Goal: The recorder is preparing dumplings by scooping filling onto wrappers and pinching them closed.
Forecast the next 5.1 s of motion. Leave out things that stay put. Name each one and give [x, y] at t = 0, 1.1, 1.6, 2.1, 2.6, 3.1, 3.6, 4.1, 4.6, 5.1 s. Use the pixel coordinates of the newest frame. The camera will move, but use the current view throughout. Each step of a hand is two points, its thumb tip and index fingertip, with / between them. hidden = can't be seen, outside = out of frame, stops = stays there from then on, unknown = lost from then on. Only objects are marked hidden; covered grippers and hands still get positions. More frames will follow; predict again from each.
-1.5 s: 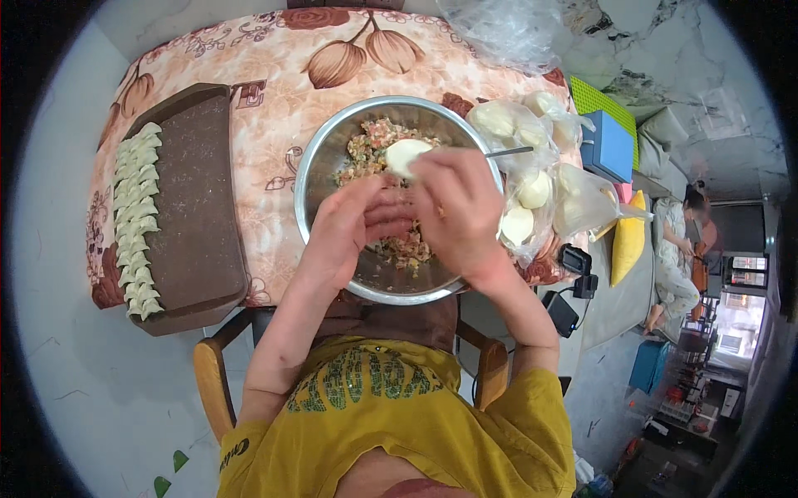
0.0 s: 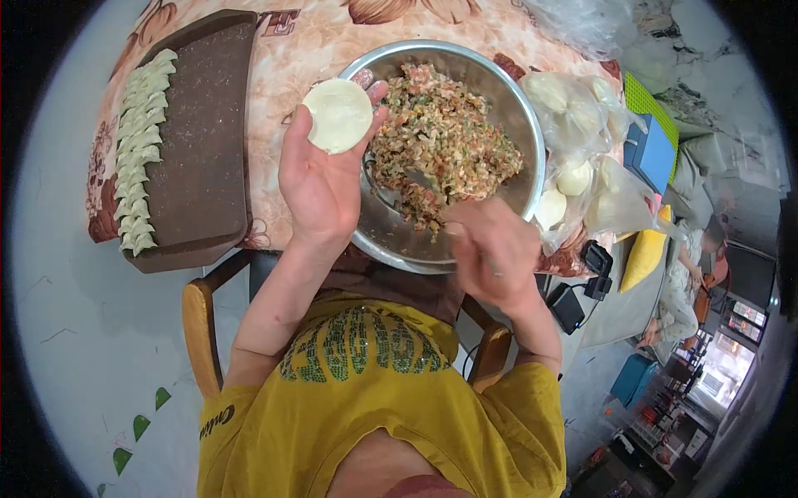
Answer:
round dumpling wrapper: [337, 115] [344, 116] [354, 118] [355, 119] [352, 120] [374, 126] [396, 137] [389, 135] [398, 141] [392, 137]
metal spoon: [439, 199] hidden [477, 216] [443, 263] [481, 226] [515, 192] [490, 186] [455, 178] [473, 168] [497, 167]
left hand: [298, 103]/[342, 78] [298, 100]/[354, 80] [312, 94]/[368, 85] [312, 95]/[368, 86] [309, 95]/[365, 86] [337, 93]/[386, 94] [374, 107]/[419, 112] [352, 101]/[400, 100] [361, 101]/[416, 108] [352, 99]/[406, 103]
right hand: [444, 223]/[455, 216] [446, 289]/[450, 277] [508, 215]/[495, 212] [427, 258]/[427, 245] [465, 275]/[466, 266] [561, 173]/[536, 181] [429, 216]/[430, 203] [447, 220]/[458, 198] [488, 183]/[485, 172] [519, 204]/[517, 193]

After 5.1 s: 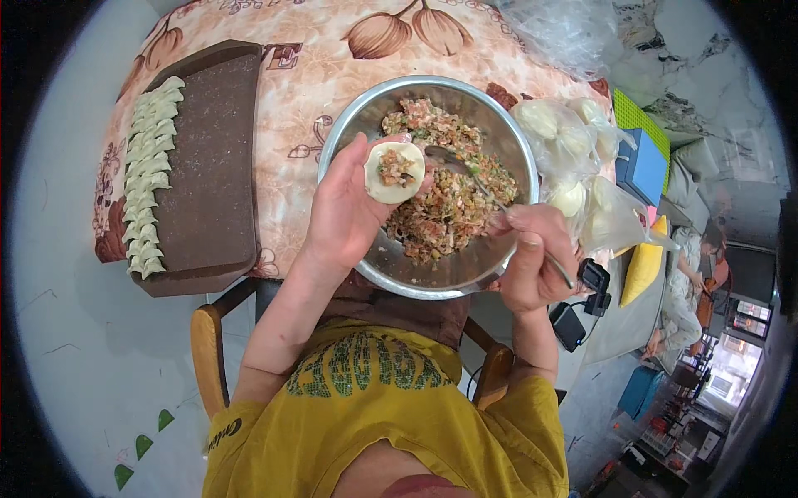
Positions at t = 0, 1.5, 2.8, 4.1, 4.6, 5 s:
round dumpling wrapper: [394, 172] [390, 176] [365, 152] [375, 152] [375, 150] [378, 157]
metal spoon: [491, 199] [518, 192] [529, 187] stops
left hand: [356, 136]/[406, 139] [402, 167]/[405, 146] [338, 126]/[368, 104] [382, 140]/[388, 122] [372, 136]/[382, 118] [382, 141]/[390, 127]
right hand: [513, 231]/[511, 221] [536, 178]/[524, 187] [396, 134]/[411, 130] [400, 139]/[405, 128] [396, 140]/[404, 126] [403, 141]/[401, 132]

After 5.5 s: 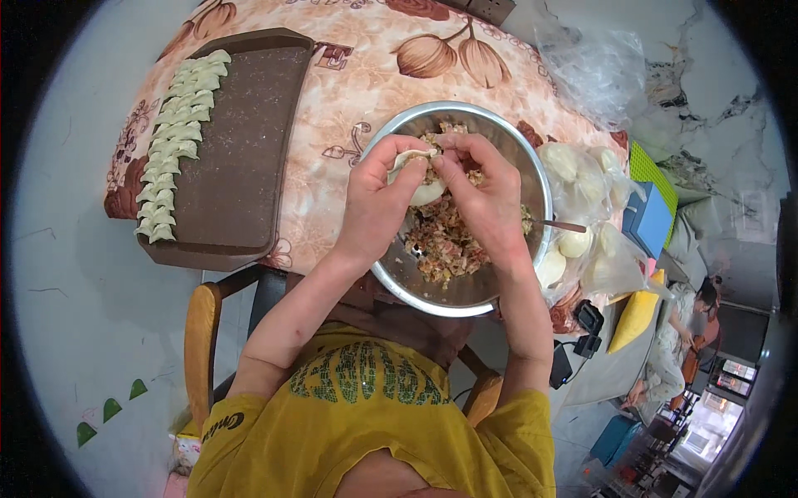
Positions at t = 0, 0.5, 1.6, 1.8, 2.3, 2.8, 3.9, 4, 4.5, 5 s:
left hand: [423, 162]/[430, 152] [426, 162]/[433, 153] [423, 164]/[426, 151] [420, 164]/[423, 151] [423, 168]/[427, 154] [421, 171]/[421, 160] [419, 174]/[420, 160] [421, 176]/[421, 159] [419, 176]/[424, 165] [421, 179]/[419, 165]
right hand: [440, 164]/[445, 141] [448, 162]/[455, 156] [449, 167]/[459, 165] [452, 168]/[459, 164] [444, 173]/[453, 165] stops

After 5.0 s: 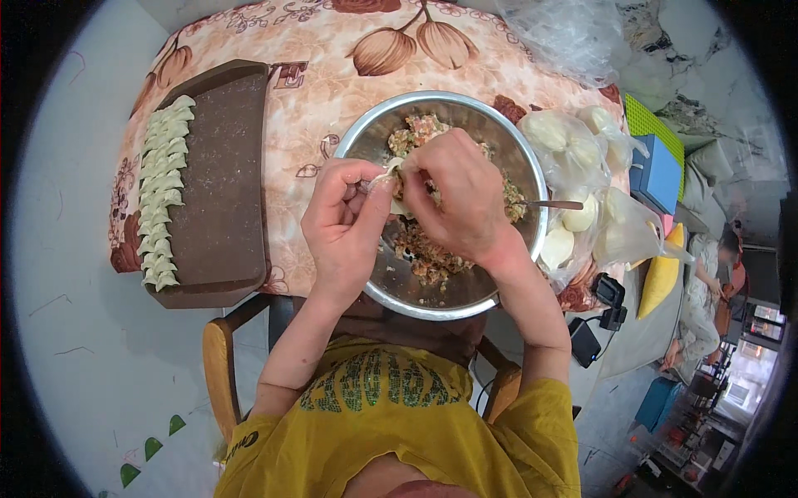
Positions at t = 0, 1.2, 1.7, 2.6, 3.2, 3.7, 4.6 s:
round dumpling wrapper: [394, 184] [396, 179] [402, 187] [391, 163] [388, 163] [375, 164] [377, 161]
left hand: [388, 184]/[382, 170] [384, 189]/[383, 173] [393, 201]/[406, 153] [394, 180]/[392, 135] [387, 179]/[386, 139] [375, 175]/[370, 138] [380, 174]/[379, 144]
right hand: [411, 178]/[416, 165] [413, 177]/[408, 164] [415, 179]/[417, 164] [413, 186]/[395, 167] [407, 176]/[408, 135] [400, 187]/[413, 169] [405, 175]/[414, 166]

